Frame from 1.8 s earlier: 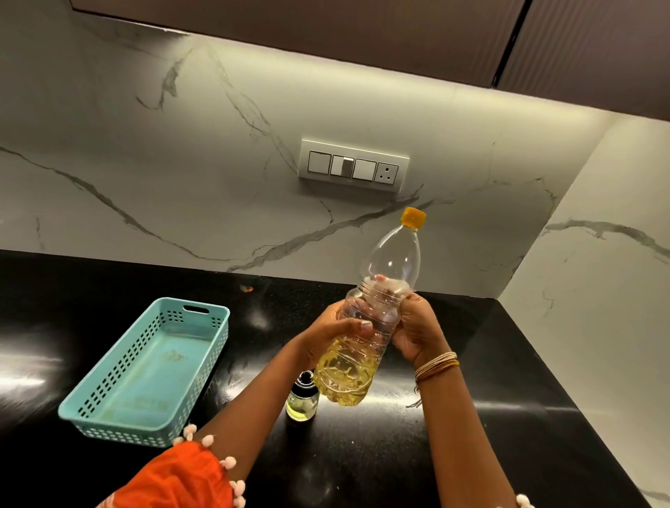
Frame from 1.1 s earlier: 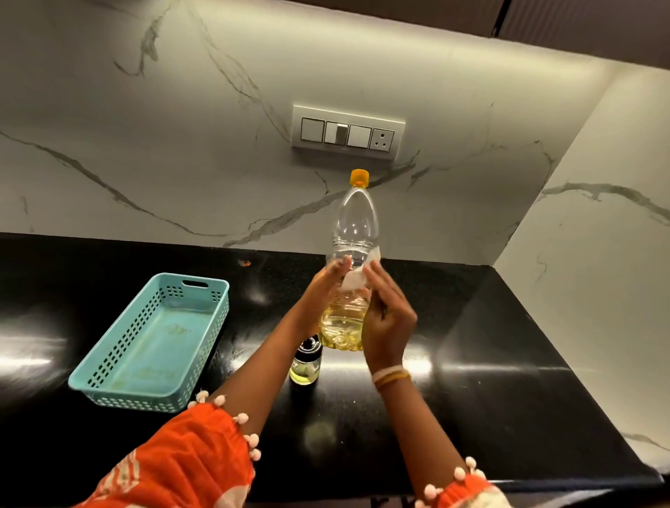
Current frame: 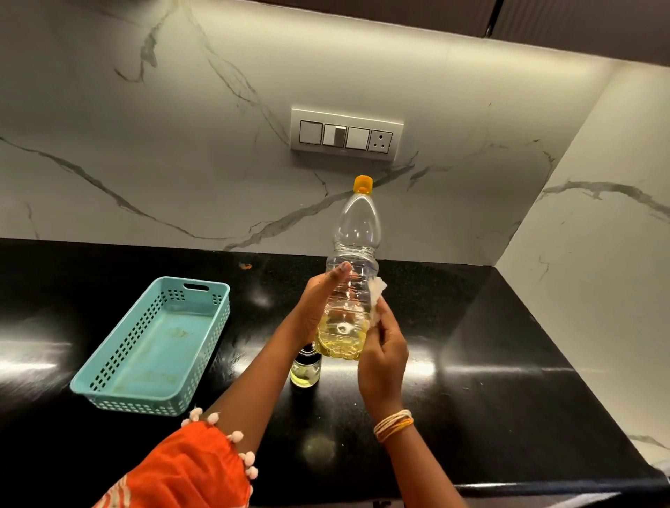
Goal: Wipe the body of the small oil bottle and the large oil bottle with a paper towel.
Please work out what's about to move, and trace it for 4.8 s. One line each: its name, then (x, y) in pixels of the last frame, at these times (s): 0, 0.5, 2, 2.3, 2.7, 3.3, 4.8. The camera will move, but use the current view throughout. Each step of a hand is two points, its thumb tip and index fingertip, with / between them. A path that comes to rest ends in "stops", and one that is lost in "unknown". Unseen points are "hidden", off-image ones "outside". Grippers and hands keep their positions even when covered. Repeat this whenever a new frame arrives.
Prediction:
large clear oil bottle with yellow cap: (353, 269) (353, 270) (341, 269) (339, 268) (345, 257) (346, 256) (346, 268)
white paper towel: (376, 290) (368, 285) (363, 278) (350, 318) (374, 279) (352, 321) (353, 339)
left hand: (357, 269)/(364, 277) (343, 265)/(365, 269) (354, 267)/(359, 268) (353, 262)/(358, 263) (370, 265)/(354, 267) (363, 261)/(360, 265) (367, 288)/(347, 267)
right hand: (371, 319)/(375, 292) (328, 321)/(353, 284) (329, 309)/(345, 280) (325, 334)/(336, 312) (322, 324)/(369, 278) (380, 303)/(339, 302) (388, 330)/(345, 326)

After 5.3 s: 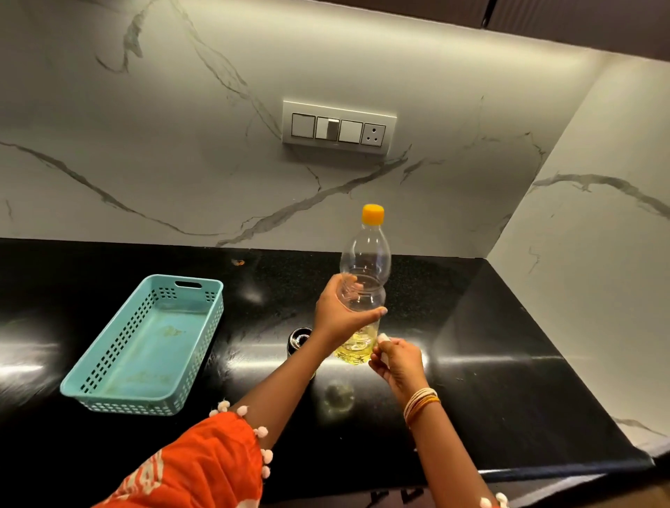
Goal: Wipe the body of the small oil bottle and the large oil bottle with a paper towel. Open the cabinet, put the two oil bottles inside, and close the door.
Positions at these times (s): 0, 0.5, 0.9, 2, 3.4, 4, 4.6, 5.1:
large clear oil bottle with yellow cap: (364, 283) (361, 322) (359, 327) (361, 340) stops
white paper towel: (383, 347) (378, 357) (374, 375) outside outside outside outside hidden
left hand: (383, 315)/(358, 284) (379, 349)/(353, 315) (373, 361)/(341, 327) outside outside outside (367, 450)/(380, 378) (251, 7)/outside
right hand: (378, 348)/(377, 346) (377, 359)/(371, 361) (376, 370)/(370, 369) outside outside outside (450, 503)/(466, 418) (405, 35)/outside

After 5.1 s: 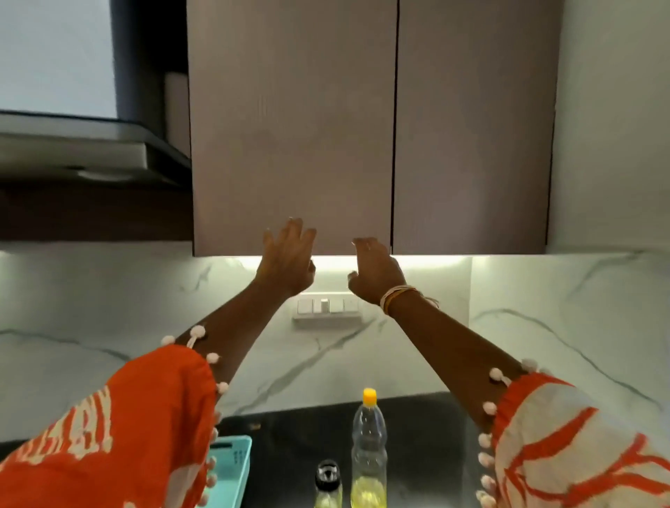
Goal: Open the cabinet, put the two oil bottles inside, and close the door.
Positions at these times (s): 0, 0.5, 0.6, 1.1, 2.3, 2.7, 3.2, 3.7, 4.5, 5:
brown cabinet door: (293, 120) (293, 120) (293, 120) (291, 121) outside outside outside (165, 127) stops
left hand: (303, 271)/(304, 240) (340, 263)/(348, 219) (341, 266)/(355, 220) (341, 260)/(354, 220) (307, 162)/(308, 133) (114, 136)/(141, 112) outside/(32, 97) (201, 205)/(217, 136) (355, 356)/(343, 325) (343, 448)/(329, 416)
right hand: (356, 273)/(356, 242) (370, 241)/(373, 220) (374, 236)/(379, 215) (375, 232)/(386, 209) (255, 209)/(289, 194) (63, 195)/(114, 165) outside/(6, 175) (229, 250)/(270, 186) (367, 350)/(385, 318) (358, 446)/(392, 420)

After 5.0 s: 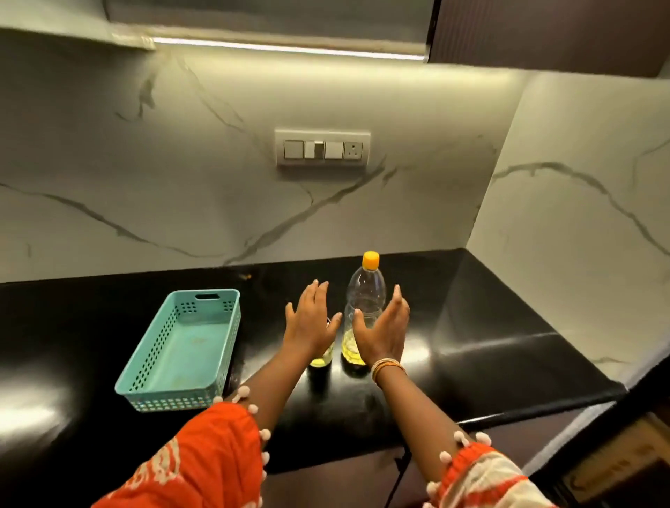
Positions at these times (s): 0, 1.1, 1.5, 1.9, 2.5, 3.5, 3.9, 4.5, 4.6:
large clear oil bottle with yellow cap: (363, 309) (363, 251) (364, 104) outside outside outside outside stops
small glass oil bottle with black lid: (322, 353) (315, 300) (306, 175) (298, 13) outside outside outside stops
left hand: (337, 312)/(323, 280) (331, 298)/(313, 287) (317, 166)/(306, 156) (314, 3)/(296, 6) outside outside outside outside outside
right hand: (355, 311)/(395, 287) (341, 296)/(362, 277) (329, 170)/(351, 147) outside outside outside outside outside outside

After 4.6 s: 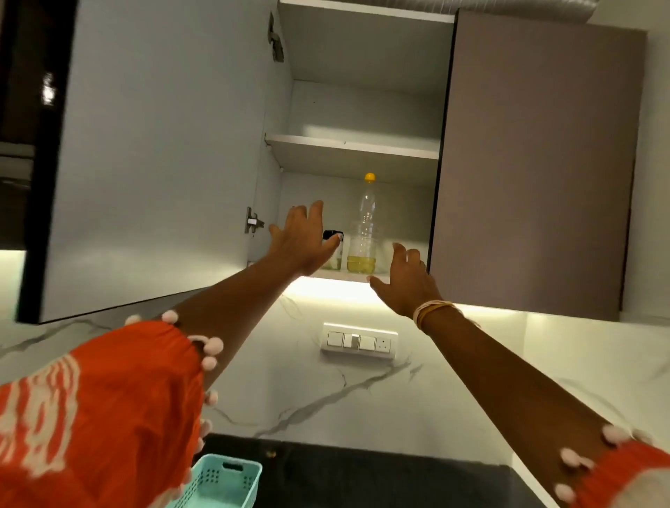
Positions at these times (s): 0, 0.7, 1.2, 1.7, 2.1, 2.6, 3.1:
brown cabinet door: (157, 147) (157, 147) outside (203, 15) (321, 95) (350, 147) (339, 166)
left hand: (340, 234)/(320, 200) (166, 162)/(192, 101) (25, 200)/(81, 144) (222, 221)/(263, 183) (382, 247)/(416, 220) (421, 262)/(440, 228) (403, 270)/(415, 234)
right hand: (368, 278)/(396, 246) (156, 250)/(223, 195) (15, 250)/(79, 214) (211, 259)/(237, 226) (370, 274)/(381, 256) (424, 277)/(428, 264) (413, 274)/(425, 256)

